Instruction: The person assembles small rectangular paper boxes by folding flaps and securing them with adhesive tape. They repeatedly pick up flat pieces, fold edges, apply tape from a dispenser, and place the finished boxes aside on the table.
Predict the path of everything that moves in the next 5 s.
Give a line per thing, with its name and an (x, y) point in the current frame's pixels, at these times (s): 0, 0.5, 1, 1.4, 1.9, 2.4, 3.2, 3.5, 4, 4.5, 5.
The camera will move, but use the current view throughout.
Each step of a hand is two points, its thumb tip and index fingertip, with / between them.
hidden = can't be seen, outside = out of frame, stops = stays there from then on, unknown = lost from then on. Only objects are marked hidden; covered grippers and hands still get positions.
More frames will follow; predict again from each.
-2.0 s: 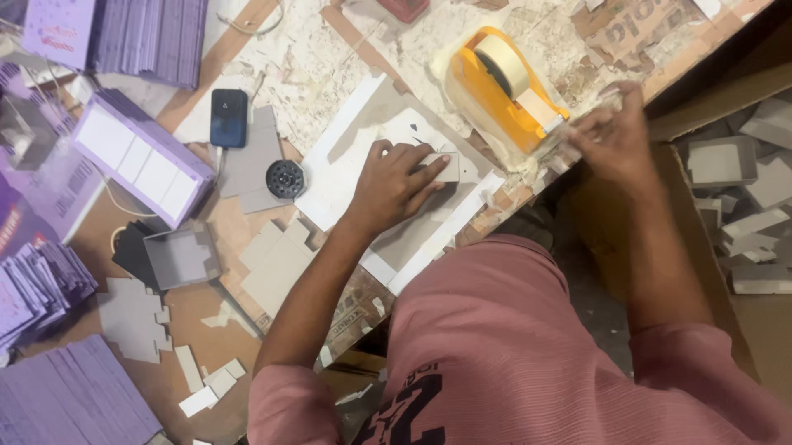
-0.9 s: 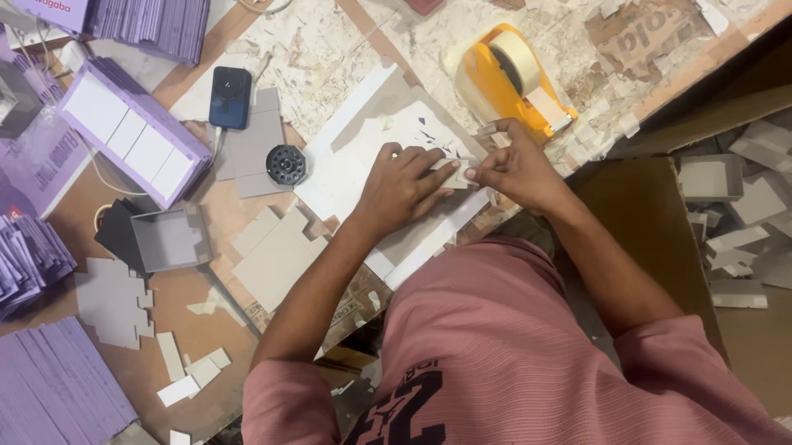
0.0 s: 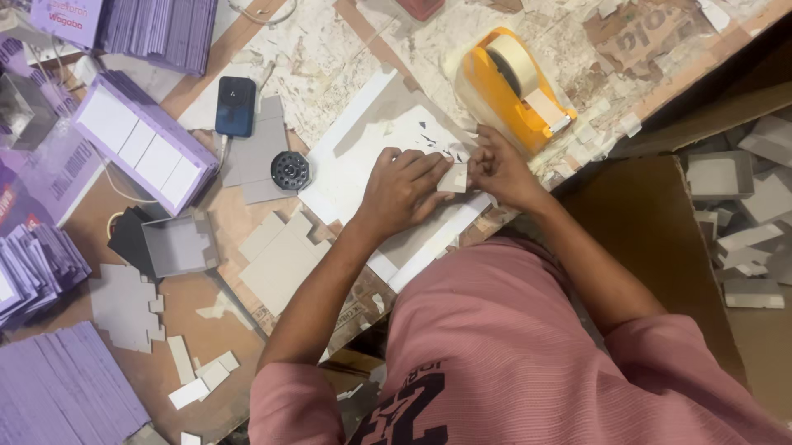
small grey cardboard box: (443, 177) (442, 174) (442, 172) (439, 166) (439, 186) (439, 196) (439, 200) (438, 201) (437, 202) (436, 201) (567, 147)
left hand: (449, 197)/(450, 160) (449, 191)/(448, 154) (452, 193)/(447, 158) (445, 178)/(432, 145) (428, 171)/(390, 161) (454, 229)/(458, 184) (454, 225)/(453, 182) (453, 227)/(453, 181) (453, 229)/(452, 166) (453, 228)/(453, 164) (433, 224)/(437, 210)
right hand: (470, 178)/(474, 128) (454, 154)/(460, 135) (459, 159)/(461, 149) (453, 183)/(471, 143) (451, 211)/(450, 159) (454, 207)/(457, 142) (465, 202)/(473, 146) (457, 202)/(466, 152) (449, 207)/(456, 201) (457, 198)/(455, 204) (552, 219)/(561, 199)

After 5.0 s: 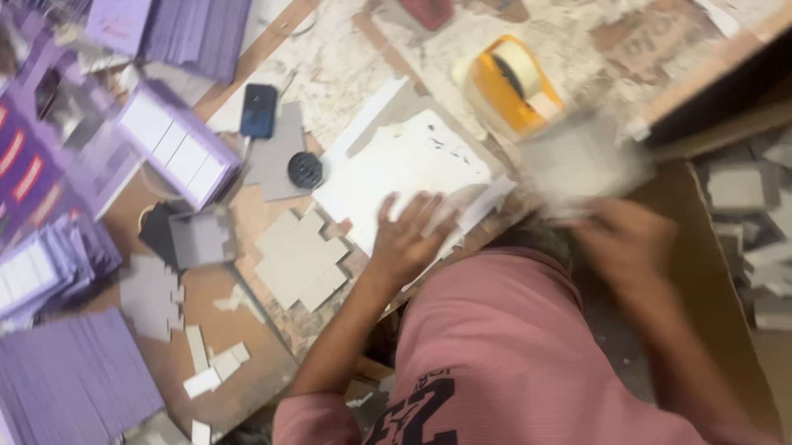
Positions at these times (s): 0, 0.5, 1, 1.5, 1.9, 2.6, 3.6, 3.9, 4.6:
grey cardboard box blank: (301, 258) (305, 242) (327, 232) (384, 208) (425, 207) (433, 193) (422, 192) stops
left hand: (445, 227)/(449, 213) (353, 255)/(341, 230) (355, 245)/(327, 223) (396, 201)/(363, 187) (409, 209)/(396, 191) (451, 209)/(433, 163) (438, 201)/(446, 171) (445, 212)/(447, 177) (443, 210)/(450, 176)

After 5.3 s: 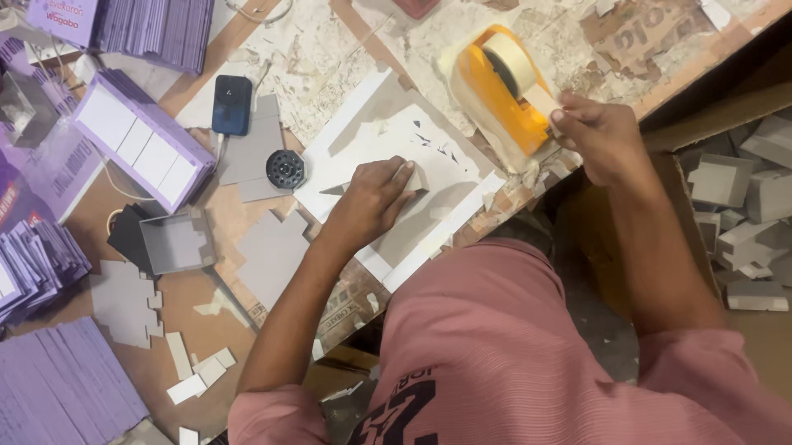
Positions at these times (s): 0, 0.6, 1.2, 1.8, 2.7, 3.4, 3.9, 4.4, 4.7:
grey cardboard box blank: (386, 183) (387, 183) (389, 182) (389, 182) (391, 182) (385, 183) (392, 183) (401, 199) (412, 191)
left hand: (412, 199)/(412, 165) (411, 198)/(412, 164) (413, 198)/(414, 165) (411, 198)/(411, 164) (414, 199)/(414, 164) (413, 202)/(399, 146) (415, 204)/(405, 147) (401, 171)/(372, 188) (407, 180)/(375, 171)
right hand: (554, 116)/(552, 117) (571, 144)/(592, 131) (577, 130)/(581, 115) (563, 139)/(565, 149) (540, 159)/(545, 126) (417, 180)/(423, 100) (418, 174)/(422, 125) (425, 254)/(420, 221) (449, 232)/(437, 215)

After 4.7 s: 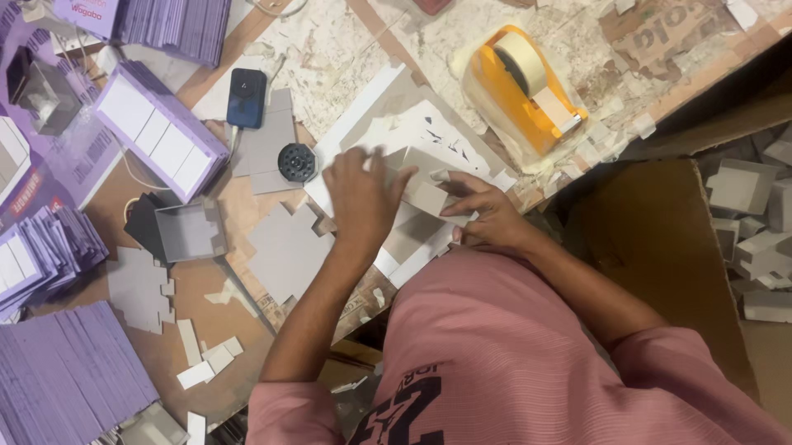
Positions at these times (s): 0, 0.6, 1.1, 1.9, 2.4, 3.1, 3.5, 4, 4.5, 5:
grey cardboard box blank: (418, 188) (422, 186) (423, 183) (428, 177) (428, 177) (420, 175) (435, 175) stops
left hand: (414, 176)/(383, 167) (435, 214)/(432, 171) (434, 210)/(430, 168) (438, 202)/(435, 161) (438, 204)/(434, 163) (440, 235)/(431, 215) (434, 201)/(441, 170) stops
right hand: (454, 230)/(443, 213) (450, 198)/(446, 195) (443, 194)/(441, 172) (446, 179)/(463, 145) (451, 181)/(446, 184) (461, 182)/(457, 145) (462, 190)/(455, 165) (557, 104)/(557, 111) (582, 149)/(584, 155) (545, 158)/(548, 130)

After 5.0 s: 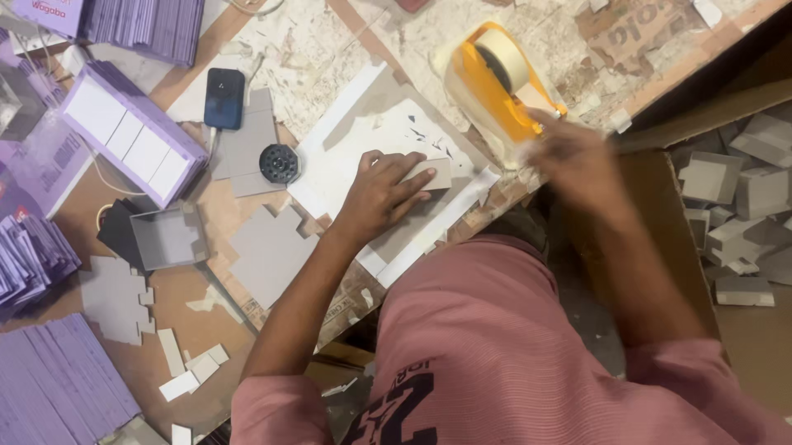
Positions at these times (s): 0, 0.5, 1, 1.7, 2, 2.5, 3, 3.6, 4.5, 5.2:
grey cardboard box blank: (426, 174) (427, 175) (426, 176) (427, 202) (412, 223) (413, 200) stops
left hand: (426, 198)/(432, 172) (427, 201)/(432, 173) (430, 202)/(425, 160) (417, 213)/(402, 177) (400, 186)/(357, 167) (411, 223)/(417, 181) (416, 223)/(422, 187) (422, 222)/(427, 186) stops
right hand: (533, 154)/(535, 125) (458, 173)/(455, 147) (438, 179)/(446, 163) (450, 183)/(451, 170) (432, 234)/(428, 218) (439, 202)/(436, 203) (441, 210)/(438, 206) (554, 93)/(558, 100) (551, 163)/(546, 157) (434, 204)/(436, 176)

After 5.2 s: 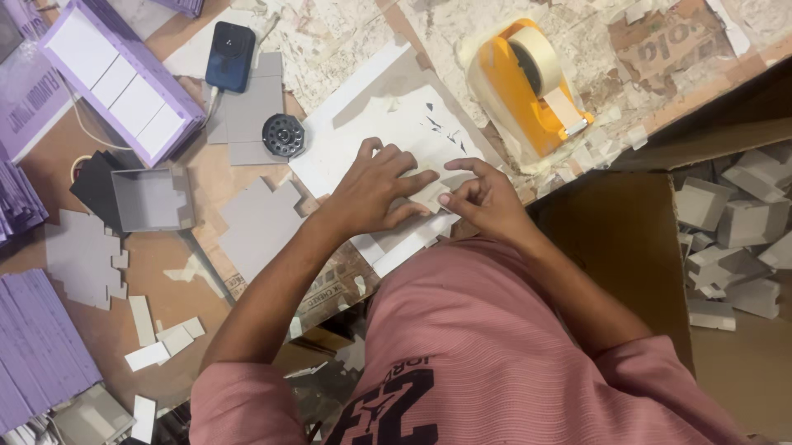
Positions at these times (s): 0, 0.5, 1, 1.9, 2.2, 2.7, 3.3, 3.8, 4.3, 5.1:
grey cardboard box blank: (423, 195) (427, 193) (402, 180) (359, 189) (355, 192) (354, 201) hidden hidden hidden hidden
grey cardboard box blank: (264, 225) (264, 225) (264, 225) (264, 225) (264, 225) (264, 225) (264, 225) (262, 219) (350, 181) (385, 173)
left hand: (427, 216)/(434, 176) (428, 218)/(433, 164) (416, 187)/(399, 175) (313, 170)/(347, 166) (328, 179)/(339, 173) (330, 193)/(355, 178) (442, 213)/(426, 162) (303, 241)/(294, 212) (338, 225)/(301, 196) (385, 188)/(408, 154)
right hand: (440, 199)/(443, 170) (447, 203)/(438, 200) (512, 148)/(514, 138) (597, 154)/(616, 129) (588, 151)/(610, 141) (631, 157)/(644, 158) (625, 214)/(647, 183) (591, 166)/(607, 149) (409, 252)/(399, 206) (406, 185)/(401, 145)

